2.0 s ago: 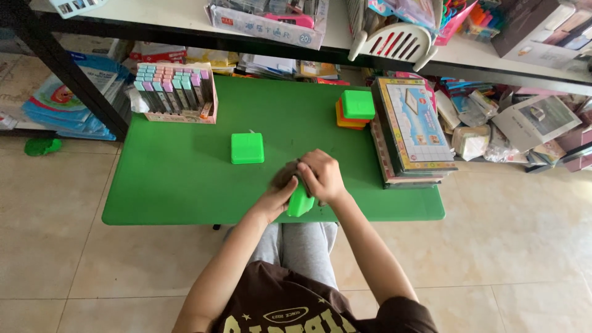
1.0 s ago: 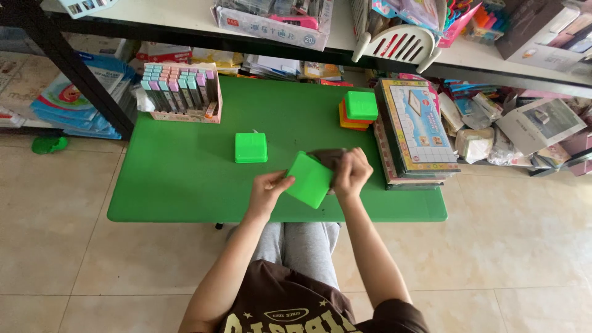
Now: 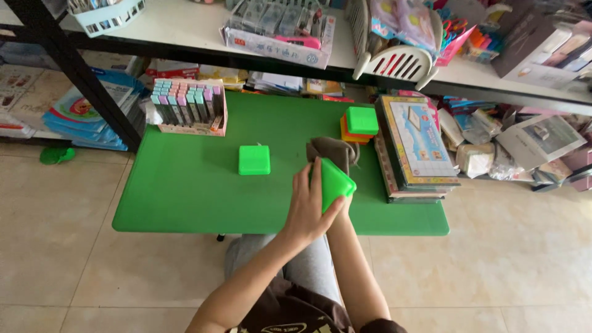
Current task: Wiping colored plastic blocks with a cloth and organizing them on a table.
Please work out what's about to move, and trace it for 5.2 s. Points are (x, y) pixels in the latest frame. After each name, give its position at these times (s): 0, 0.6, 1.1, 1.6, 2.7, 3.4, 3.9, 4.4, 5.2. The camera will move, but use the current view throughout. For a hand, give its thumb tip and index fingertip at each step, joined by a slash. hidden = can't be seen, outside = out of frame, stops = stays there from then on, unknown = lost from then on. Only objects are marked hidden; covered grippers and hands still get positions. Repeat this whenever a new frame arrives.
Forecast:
green plastic block: (335, 184) (315, 200) (316, 192) (304, 184) (304, 181) (293, 178) (253, 157) (246, 147) (243, 144)
dark brown cloth: (332, 152) (322, 167) (322, 170) (318, 168) (297, 231) (302, 228) (290, 184) (272, 177) (298, 193)
left hand: (342, 197)/(317, 161) (330, 215)/(312, 169) (336, 208)/(307, 168) (320, 201)/(310, 164) (317, 214)/(313, 158) (301, 207)/(283, 168) (256, 181)/(247, 146) (246, 173)/(235, 151) (297, 188)/(298, 182)
right hand: (344, 175)/(324, 161) (336, 176)/(332, 162) (330, 181)/(320, 174) (322, 179)/(314, 164) (308, 191)/(295, 189) (302, 189)/(290, 186) (281, 186)/(290, 170) (260, 176)/(266, 164) (305, 170)/(304, 175)

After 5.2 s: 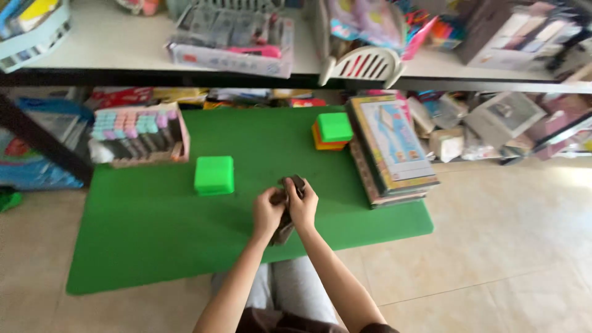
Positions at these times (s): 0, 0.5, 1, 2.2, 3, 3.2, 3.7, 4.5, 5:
green plastic block: (335, 127) (333, 127) (307, 159) (283, 198) (286, 198) (286, 200) (286, 204) (287, 206) (289, 201)
dark brown cloth: (285, 205) (331, 153) (316, 184) (281, 176) (272, 181) (272, 183) (275, 180) (279, 184) (283, 179)
left hand: (284, 200)/(284, 193) (301, 207)/(301, 205) (283, 205)/(273, 189) (286, 213)/(267, 182) (284, 212)/(266, 182) (284, 214)/(260, 181) (287, 215)/(263, 188) (286, 219)/(267, 181) (286, 215)/(263, 179)
right hand: (289, 181)/(290, 185) (318, 142)/(353, 118) (304, 179)/(330, 150) (283, 183)/(280, 174) (269, 174)/(274, 172) (267, 171)/(273, 174) (277, 183)/(278, 180) (283, 184)/(281, 182) (288, 170)/(289, 172)

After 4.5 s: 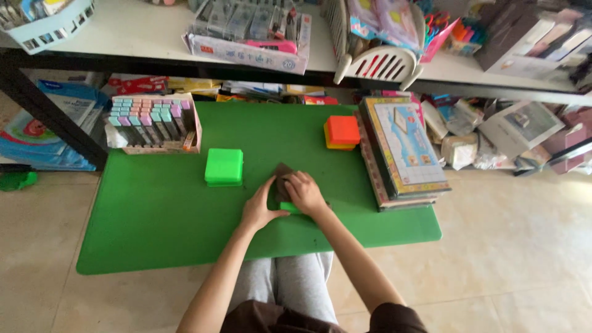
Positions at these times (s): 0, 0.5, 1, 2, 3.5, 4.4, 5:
green plastic block: (291, 203) (294, 198) (294, 201) (298, 186) (290, 195) (291, 194) (288, 189)
dark brown cloth: (284, 180) (289, 176) (284, 180) (283, 189) (279, 180) (293, 174) (300, 194)
left hand: (289, 216)/(273, 177) (290, 212)/(269, 175) (290, 213)/(275, 181) (285, 208)/(276, 175) (287, 209)/(274, 163) (288, 209)/(274, 177) (287, 206)/(277, 174)
right hand: (288, 181)/(286, 178) (294, 167)/(295, 169) (286, 174)/(288, 173) (284, 202)/(281, 193) (278, 175)/(280, 171) (297, 167)/(301, 166) (304, 184)/(308, 177)

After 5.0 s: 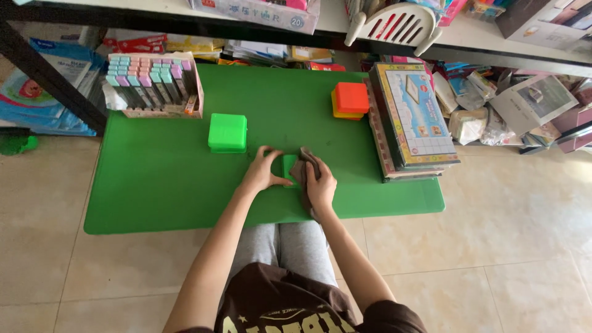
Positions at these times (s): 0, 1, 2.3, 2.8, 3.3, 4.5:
dark brown cloth: (304, 173) (302, 171) (308, 196) (288, 148) (292, 155) (314, 183)
left hand: (291, 184)/(281, 151) (292, 162)/(284, 165) (286, 190)/(286, 184) (279, 173)/(279, 164) (277, 169)/(283, 161) (285, 171)/(298, 158)
right hand: (310, 163)/(314, 156) (305, 156)/(307, 151) (309, 168)/(317, 166) (281, 161)/(282, 151) (284, 169)/(289, 166) (313, 173)/(317, 170)

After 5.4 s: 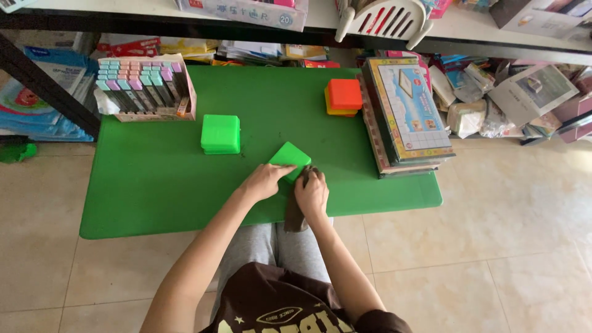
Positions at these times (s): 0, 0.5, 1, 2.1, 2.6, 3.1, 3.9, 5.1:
green plastic block: (290, 160) (291, 159) (287, 155) (287, 154) (290, 153) (317, 171) (320, 196) (309, 200)
dark brown cloth: (296, 203) (302, 205) (307, 190) (307, 176) (320, 184) (329, 174) (322, 139) (313, 164)
left hand: (272, 178)/(295, 167) (288, 158)/(289, 145) (280, 170)/(279, 163) (305, 177)/(305, 163) (303, 165)/(285, 135) (320, 170)/(310, 149) (317, 188)/(319, 163) (303, 180)/(307, 172)
right hand: (302, 176)/(308, 174) (295, 180)/(307, 171) (306, 167)/(312, 159) (317, 168)/(316, 160) (336, 169)/(333, 164) (337, 174)/(325, 158) (342, 149)/(328, 131) (328, 143)/(315, 148)

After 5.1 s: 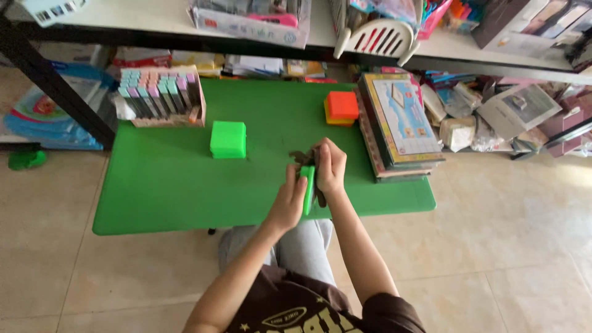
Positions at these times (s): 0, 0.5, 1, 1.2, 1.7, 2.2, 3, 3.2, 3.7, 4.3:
green plastic block: (307, 189) (299, 177) (313, 171) (300, 168) (250, 156) (238, 159) (229, 125) stops
dark brown cloth: (311, 164) (312, 163) (278, 177) (289, 217) (282, 203) (277, 194) (279, 169) (304, 165) (339, 159) (315, 187)
red-orange plastic block: (343, 105) (343, 105) (343, 105) (343, 105) (343, 105) (343, 105) (343, 105) (343, 105) (335, 120) (294, 151)
left hand: (303, 177)/(306, 173) (296, 170)/(297, 157) (317, 188)/(311, 161) (308, 186)/(303, 160) (265, 176)/(260, 153) (261, 188)/(248, 154) (239, 156)/(222, 133) (255, 155)/(253, 151) (321, 139)/(316, 128) (285, 167)/(281, 165)
right hand: (324, 144)/(313, 150) (325, 170)/(315, 150) (312, 165)/(300, 161) (300, 175)/(290, 172) (282, 178)/(278, 186) (260, 171)/(261, 177) (265, 151)/(272, 151) (297, 150)/(300, 145) (342, 139)/(352, 126) (315, 169)/(315, 159)

